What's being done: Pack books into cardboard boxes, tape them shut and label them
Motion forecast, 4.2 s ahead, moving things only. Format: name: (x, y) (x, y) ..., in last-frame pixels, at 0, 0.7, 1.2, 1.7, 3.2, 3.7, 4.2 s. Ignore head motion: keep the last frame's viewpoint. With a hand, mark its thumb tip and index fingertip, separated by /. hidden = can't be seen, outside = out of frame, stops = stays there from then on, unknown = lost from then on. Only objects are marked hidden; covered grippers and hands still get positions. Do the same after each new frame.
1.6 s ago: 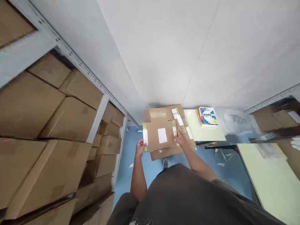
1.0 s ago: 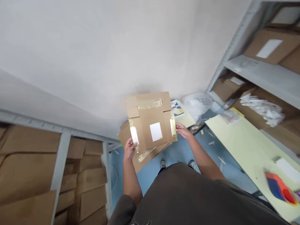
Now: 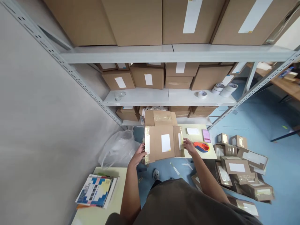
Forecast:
brown cardboard box with white label: (164, 137) (164, 135) (168, 135) (173, 135) (166, 137) (167, 137) (173, 137)
left hand: (147, 154)/(147, 144) (164, 143)/(161, 139) unknown
right hand: (183, 145)/(182, 140) (171, 155)/(170, 145) unknown

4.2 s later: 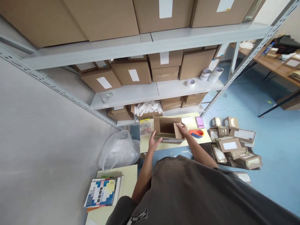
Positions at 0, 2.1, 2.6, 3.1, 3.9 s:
orange and blue tape dispenser: (196, 133) (196, 133) (196, 133) (194, 132) (190, 134)
left hand: (161, 137)/(156, 131) (159, 134)/(159, 133) (162, 131)/(160, 132) stops
right hand: (177, 124)/(179, 122) (177, 130)/(178, 133) (180, 129)/(181, 132) (188, 128)/(189, 123) (196, 135)/(194, 131)

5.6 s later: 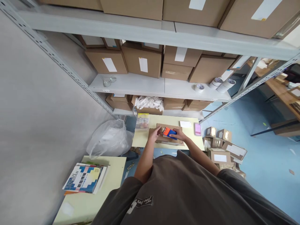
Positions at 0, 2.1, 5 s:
brown cardboard box with white label: (168, 137) hidden (169, 129)
orange and blue tape dispenser: (169, 133) (174, 132) (197, 142)
right hand: (169, 135)/(172, 134) (174, 135)/(179, 134) unknown

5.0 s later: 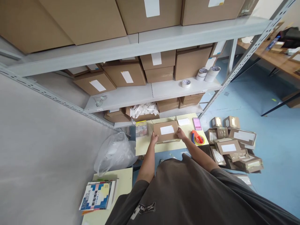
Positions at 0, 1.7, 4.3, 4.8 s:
plastic-wrapped book with yellow edge: (142, 129) (142, 129) (135, 131) (142, 125)
left hand: (160, 133)/(155, 130) (162, 136)/(161, 134) unknown

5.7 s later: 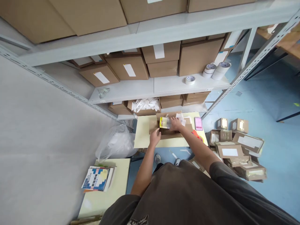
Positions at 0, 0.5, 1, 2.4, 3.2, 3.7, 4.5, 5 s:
brown cardboard box with white label: (170, 128) (169, 127) (164, 128) (163, 128) (163, 129) (164, 130) stops
orange and blue tape dispenser: (196, 136) (196, 136) (196, 136) (196, 136) (196, 136) (194, 135) (197, 137) (173, 130)
plastic-wrapped book with yellow edge: (169, 122) (169, 129) (163, 131) hidden hidden hidden hidden hidden
left hand: (162, 132)/(160, 128) (155, 134)/(150, 126) (151, 133)/(150, 129) (154, 130)/(158, 116) (154, 125)/(152, 123) (155, 128)/(153, 126) stops
right hand: (169, 131)/(168, 118) (175, 130)/(175, 121) (179, 131)/(185, 127) (172, 132)/(173, 117) (171, 132)/(172, 125) (195, 133)/(196, 128) (194, 139)/(196, 138) (172, 134)/(175, 130)

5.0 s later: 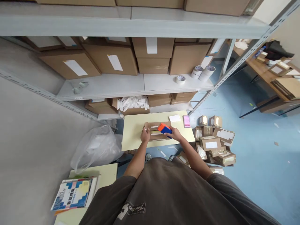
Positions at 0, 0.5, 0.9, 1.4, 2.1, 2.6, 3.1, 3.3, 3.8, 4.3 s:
left hand: (148, 128)/(145, 126) (150, 128)/(151, 127) (153, 129)/(155, 128) (155, 130)/(154, 128) (152, 125)/(155, 126) (154, 124)/(155, 126) (143, 124)/(145, 126) (139, 125)/(141, 127) (143, 128)/(141, 132) (146, 127)/(147, 130)

